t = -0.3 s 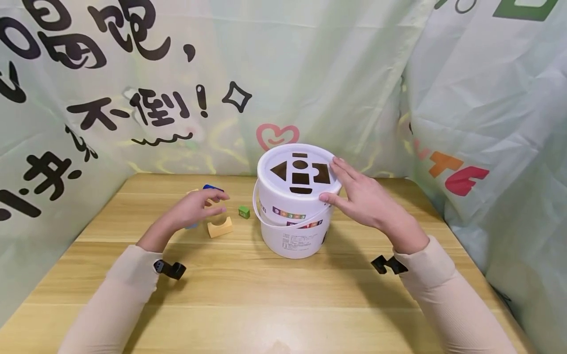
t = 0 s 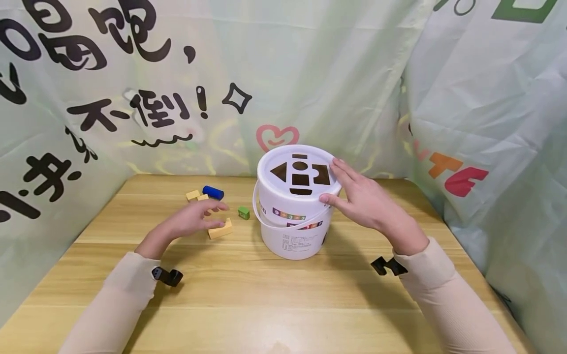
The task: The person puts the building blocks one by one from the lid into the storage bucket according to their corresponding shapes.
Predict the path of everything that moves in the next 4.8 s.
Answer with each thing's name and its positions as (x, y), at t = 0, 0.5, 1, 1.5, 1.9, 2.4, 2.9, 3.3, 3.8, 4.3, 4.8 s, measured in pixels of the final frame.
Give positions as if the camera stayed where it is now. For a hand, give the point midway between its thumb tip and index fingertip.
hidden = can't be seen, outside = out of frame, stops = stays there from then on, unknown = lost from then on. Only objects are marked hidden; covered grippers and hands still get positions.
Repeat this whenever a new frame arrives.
yellow arch block: (221, 230) (221, 230) (223, 230) (223, 225) (226, 204) (235, 181) (264, 163) (287, 158) (310, 158) (324, 167) (324, 171)
left hand: (230, 217) (226, 230) (229, 232) (231, 223) (231, 203) (239, 179) (271, 162) (297, 156) (321, 156) (334, 165) (333, 171)

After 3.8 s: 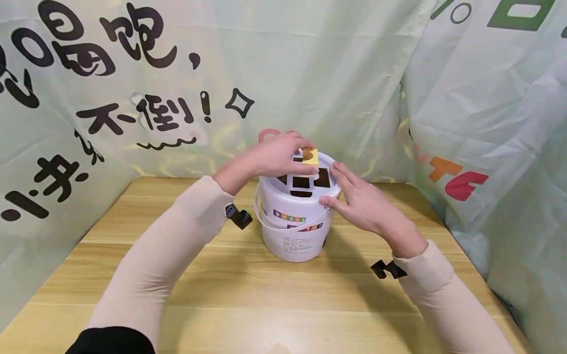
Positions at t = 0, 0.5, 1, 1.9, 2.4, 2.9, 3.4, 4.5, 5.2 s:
yellow arch block: (310, 160) (323, 169) (323, 174) hidden hidden hidden hidden hidden hidden
left hand: (321, 158) (334, 168) (333, 174) (299, 157) (276, 155) (258, 157) (253, 171) (254, 214) (250, 208)

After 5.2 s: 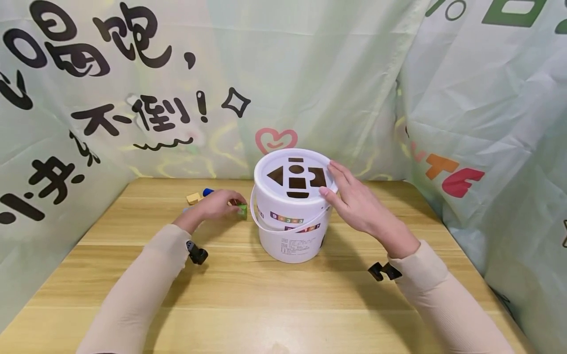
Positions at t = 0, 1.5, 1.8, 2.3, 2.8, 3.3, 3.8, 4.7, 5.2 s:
green block: (242, 210) (277, 145) (288, 148) (297, 156) hidden hidden hidden hidden hidden
left hand: (248, 208) (285, 141) (296, 146) (306, 152) (302, 152) (281, 148) (247, 161) (206, 197) (194, 212)

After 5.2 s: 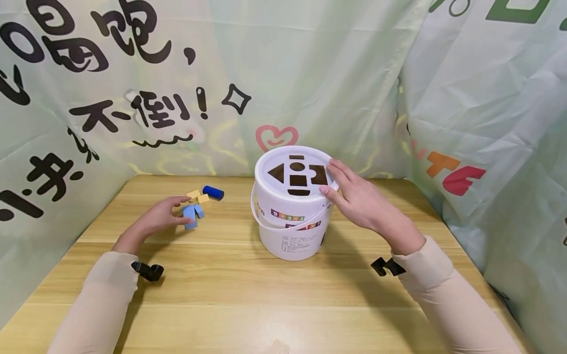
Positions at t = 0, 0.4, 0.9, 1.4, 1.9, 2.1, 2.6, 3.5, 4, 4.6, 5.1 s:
light blue arch block: (190, 216) (189, 216) (189, 216) (188, 212) (191, 199) (194, 192) (211, 171) (271, 157) (300, 159) (320, 167) (319, 172)
left hand: (194, 210) (191, 215) (190, 214) (190, 206) (194, 193) (198, 187) (215, 166) (279, 152) (312, 152) (329, 164) (331, 172)

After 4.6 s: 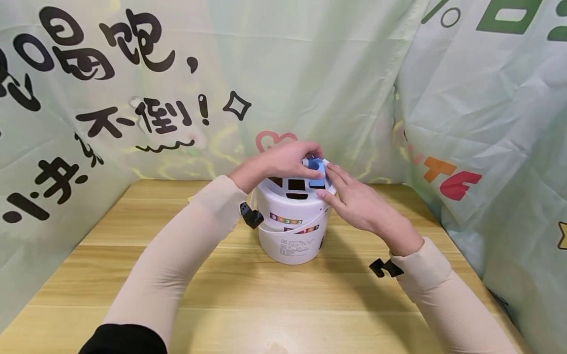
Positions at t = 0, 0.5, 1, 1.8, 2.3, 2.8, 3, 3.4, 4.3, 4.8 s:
left hand: (327, 168) (328, 175) (311, 168) (261, 165) (226, 181) (210, 199) (205, 205) (206, 211) stops

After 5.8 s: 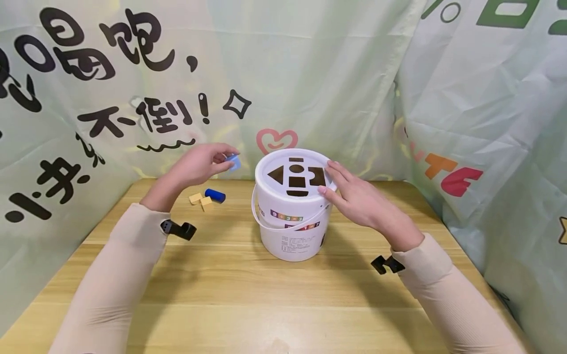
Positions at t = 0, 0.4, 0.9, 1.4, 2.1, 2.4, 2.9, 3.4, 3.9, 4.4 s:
light blue rectangular block: (234, 162) (262, 149) (287, 146) (296, 154) hidden hidden hidden hidden hidden hidden
left hand: (240, 159) (268, 146) (295, 145) (305, 152) (289, 148) (268, 148) (236, 166) (219, 186) (215, 199) (213, 201)

